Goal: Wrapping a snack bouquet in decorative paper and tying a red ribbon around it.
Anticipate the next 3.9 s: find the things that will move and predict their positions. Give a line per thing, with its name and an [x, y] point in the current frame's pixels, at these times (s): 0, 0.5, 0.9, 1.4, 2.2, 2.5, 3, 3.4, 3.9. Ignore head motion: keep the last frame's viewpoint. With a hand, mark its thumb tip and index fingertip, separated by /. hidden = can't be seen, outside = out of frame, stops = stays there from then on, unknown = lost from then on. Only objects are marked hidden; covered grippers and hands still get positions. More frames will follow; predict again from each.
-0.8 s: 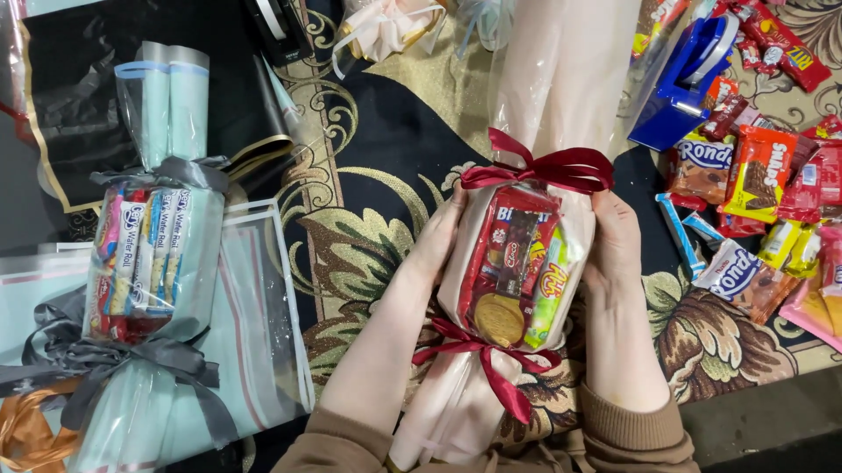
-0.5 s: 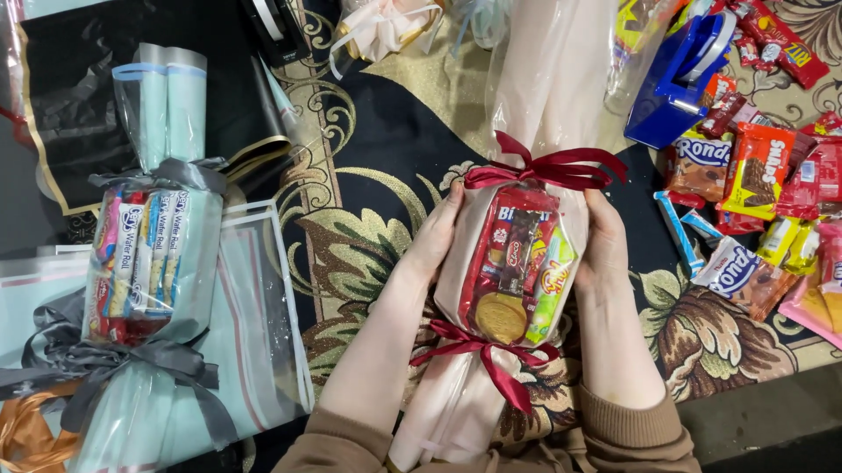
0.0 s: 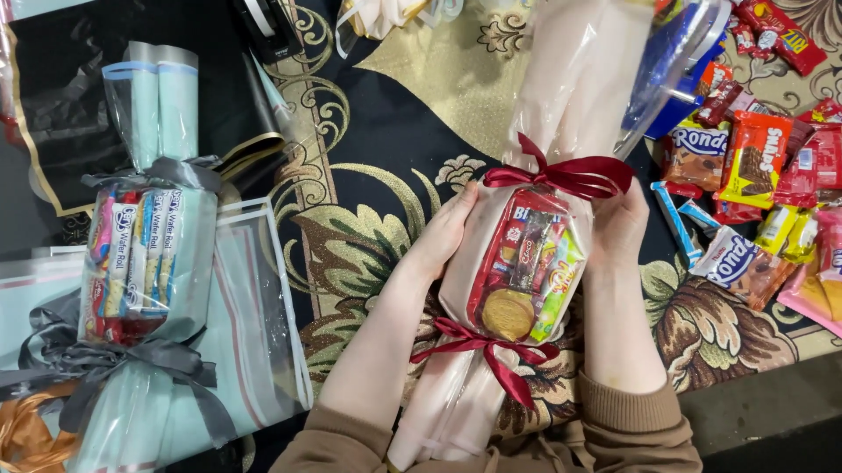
pink snack bouquet with red ribbons: [517, 260] [526, 267] [527, 274] [515, 257] [494, 234] [475, 258] [507, 218] [522, 233] [519, 223]
mint snack bouquet with gray ribbons: [147, 260] [147, 260] [147, 260] [147, 260] [147, 260] [147, 260] [147, 260] [161, 254] [166, 264]
left hand: [480, 184]/[506, 191] [490, 191]/[512, 187] [494, 198]/[516, 194] [473, 187]/[502, 195] [414, 158]/[439, 152] [362, 115]/[375, 119] [254, 136]/[265, 135] [96, 270]/[86, 276] [142, 261]/[102, 275]
right hand: [609, 169]/[606, 174] [674, 147]/[651, 132] [664, 140]/[639, 129] [625, 152]/[602, 157] [543, 184]/[517, 161] [519, 206]/[494, 178] [562, 184]/[542, 172] [565, 191]/[553, 178] [564, 181]/[559, 182]

